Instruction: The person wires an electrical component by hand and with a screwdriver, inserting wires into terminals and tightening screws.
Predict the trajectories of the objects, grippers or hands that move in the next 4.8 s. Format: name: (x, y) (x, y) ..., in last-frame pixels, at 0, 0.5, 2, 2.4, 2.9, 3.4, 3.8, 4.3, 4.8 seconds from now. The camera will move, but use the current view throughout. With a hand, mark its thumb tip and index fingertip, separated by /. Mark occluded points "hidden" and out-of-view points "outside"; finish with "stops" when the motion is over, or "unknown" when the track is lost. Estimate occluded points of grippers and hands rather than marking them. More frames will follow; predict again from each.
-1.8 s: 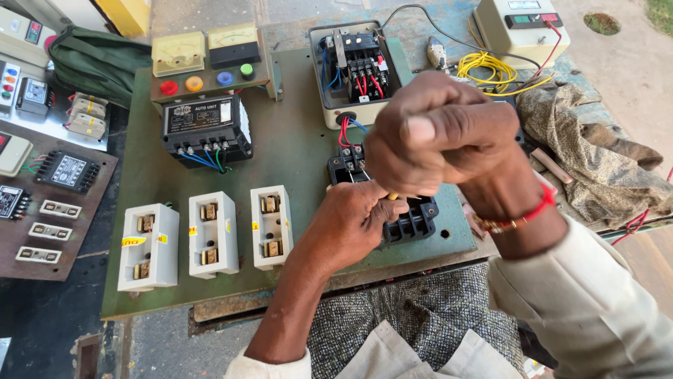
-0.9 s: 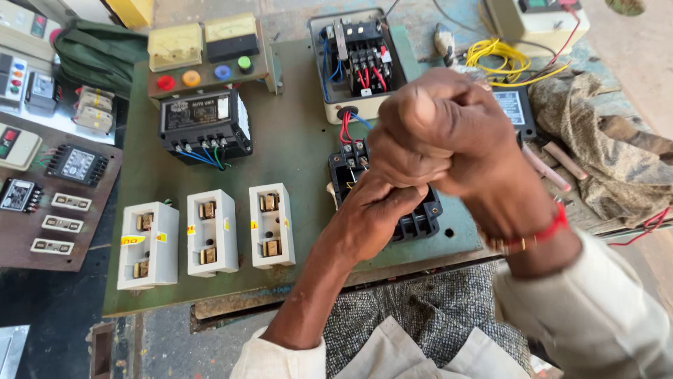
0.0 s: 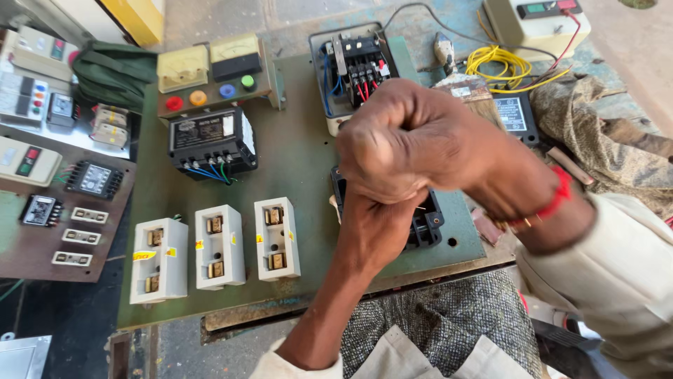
green-handled screwdriver with yellow-sleeved shaft: hidden hidden (329, 191) (338, 203) stops
small flat metal terminal strip: hidden hidden (494, 199) (494, 199) (494, 199) (494, 199) (494, 199) (494, 199) (466, 219)
short white wire: hidden hidden (406, 198) (408, 200) (402, 205) (393, 208) (397, 205) (402, 201) (402, 201)
left hand: (429, 180)/(425, 172) (444, 223)/(451, 171) (328, 222)/(325, 182) (386, 215)/(385, 188) (388, 206)/(398, 198) (385, 208)/(390, 197) (391, 221)/(404, 198) (467, 243)/(475, 223) (472, 246)/(480, 215)
right hand: (368, 143)/(413, 181) (404, 95)/(421, 178) (425, 215)/(418, 198) (424, 222)/(419, 205) (428, 234)/(412, 215) (418, 248)/(398, 219) (431, 245)/(421, 213) (518, 202)/(515, 190) (500, 212)/(505, 207)

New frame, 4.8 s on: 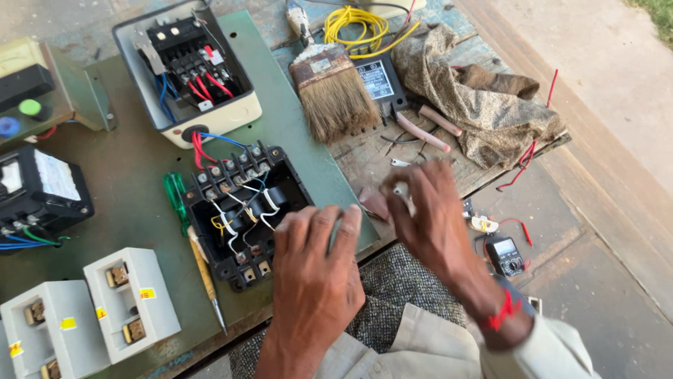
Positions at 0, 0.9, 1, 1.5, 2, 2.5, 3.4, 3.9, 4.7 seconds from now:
small flat metal terminal strip: (354, 210) (296, 278) (300, 275) (299, 270) (289, 262) (279, 258) stops
left hand: (353, 246)/(353, 211) (278, 271)/(276, 261) (265, 278)/(262, 263) (282, 284)/(263, 256) (286, 273)/(265, 247) (281, 279)/(266, 245) (295, 267)/(270, 233) (293, 267)/(270, 234) (282, 267)/(266, 233)
right hand: (386, 194)/(388, 188) (317, 286)/(315, 288) (321, 284)/(318, 288) (319, 276)/(315, 286) (309, 267)/(307, 281) (303, 258)/(299, 274) (323, 262)/(313, 261) (322, 264)/(312, 263) (308, 266)/(297, 263)

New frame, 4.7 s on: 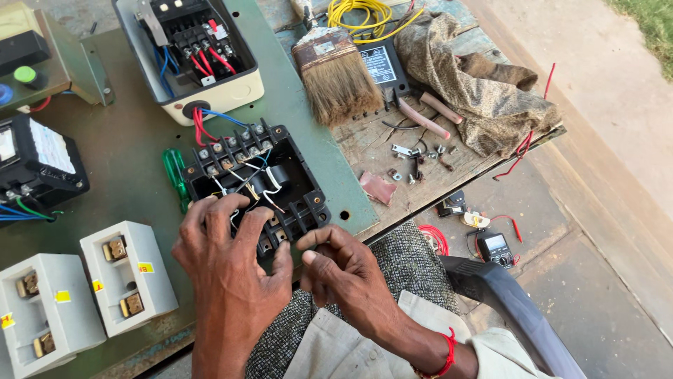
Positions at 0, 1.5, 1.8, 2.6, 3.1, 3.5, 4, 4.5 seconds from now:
left hand: (284, 252)/(269, 217) (401, 216)/(401, 197) (392, 214)/(391, 201) (389, 219)/(388, 206) (390, 214)/(388, 202) (388, 199)/(384, 179) (385, 184)/(380, 167) (384, 168)/(386, 165)
right hand: (310, 252)/(299, 249) (458, 161)/(458, 159) (455, 157)/(456, 149) (439, 154)/(438, 142) (449, 151)/(447, 144) (437, 168)/(439, 162) (435, 177)/(438, 166) (464, 164)/(461, 154)

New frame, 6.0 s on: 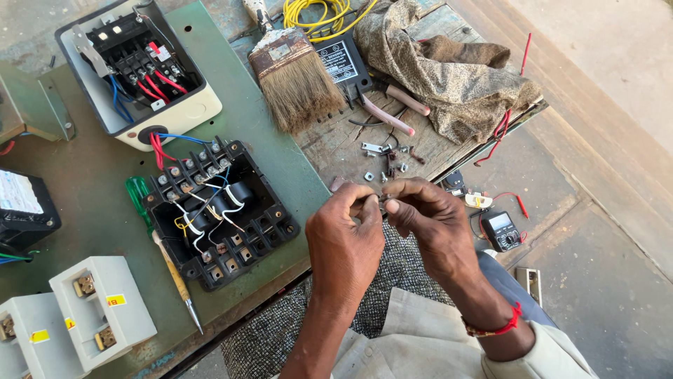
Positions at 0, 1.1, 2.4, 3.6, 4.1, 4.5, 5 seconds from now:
small metal screw: (383, 200) (375, 207) (341, 221) (317, 234) (310, 238) (314, 240) (316, 241)
left hand: (374, 199)/(373, 197) (365, 205)/(369, 199) (329, 227)/(329, 212) (321, 240)/(315, 229) (315, 247)/(306, 232) (318, 248)/(312, 233) (320, 247)/(315, 233)
right hand: (391, 206)/(387, 193) (374, 219)/(372, 198) (351, 218)/(347, 221) (339, 244)/(334, 213) (342, 285)/(335, 238) (341, 285)/(330, 237) (362, 274)/(348, 235)

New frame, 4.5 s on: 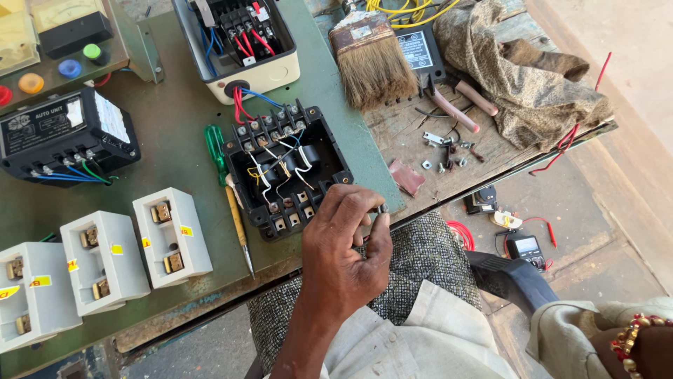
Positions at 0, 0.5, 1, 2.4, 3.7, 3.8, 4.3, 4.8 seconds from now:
small metal screw: (382, 208) (386, 209) (394, 215) hidden hidden hidden hidden hidden
left hand: (383, 218)/(383, 201) (388, 216)/(389, 200) (398, 223)/(392, 205) (366, 200)/(368, 174) (367, 203)/(369, 177) (363, 204)/(362, 182) (338, 205)/(339, 189) (330, 194)/(330, 180)
right hand: (450, 237)/(452, 188) (464, 233)/(461, 193) (410, 227)/(409, 192) (418, 140)/(424, 139) (407, 162)/(413, 141) (409, 164)/(413, 143) (427, 152)/(424, 142) (432, 147)/(429, 137)

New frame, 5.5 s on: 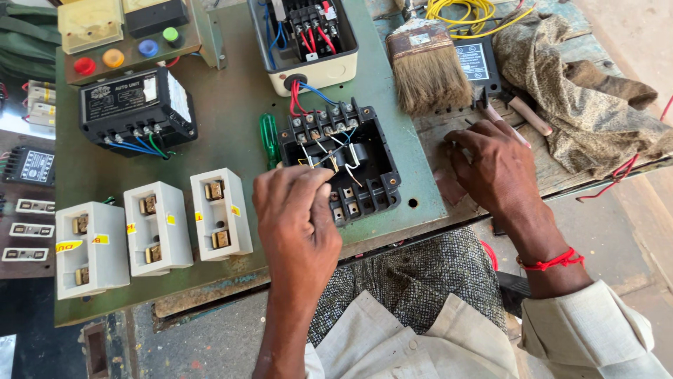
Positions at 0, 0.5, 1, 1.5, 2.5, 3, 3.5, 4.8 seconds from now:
small metal screw: hidden hidden (416, 166) (391, 176) (355, 183) (346, 187) hidden hidden
left hand: (325, 186)/(328, 170) (353, 175)/(345, 170) (348, 169)/(340, 172) (344, 175)/(337, 180) (341, 177)/(338, 169) stops
right hand: (453, 151)/(450, 142) (454, 153)/(450, 143) (424, 173)/(418, 162) (398, 185)/(389, 169) (361, 188)/(357, 173) (355, 194)/(347, 179) (356, 198)/(348, 182) (356, 200)/(348, 184)

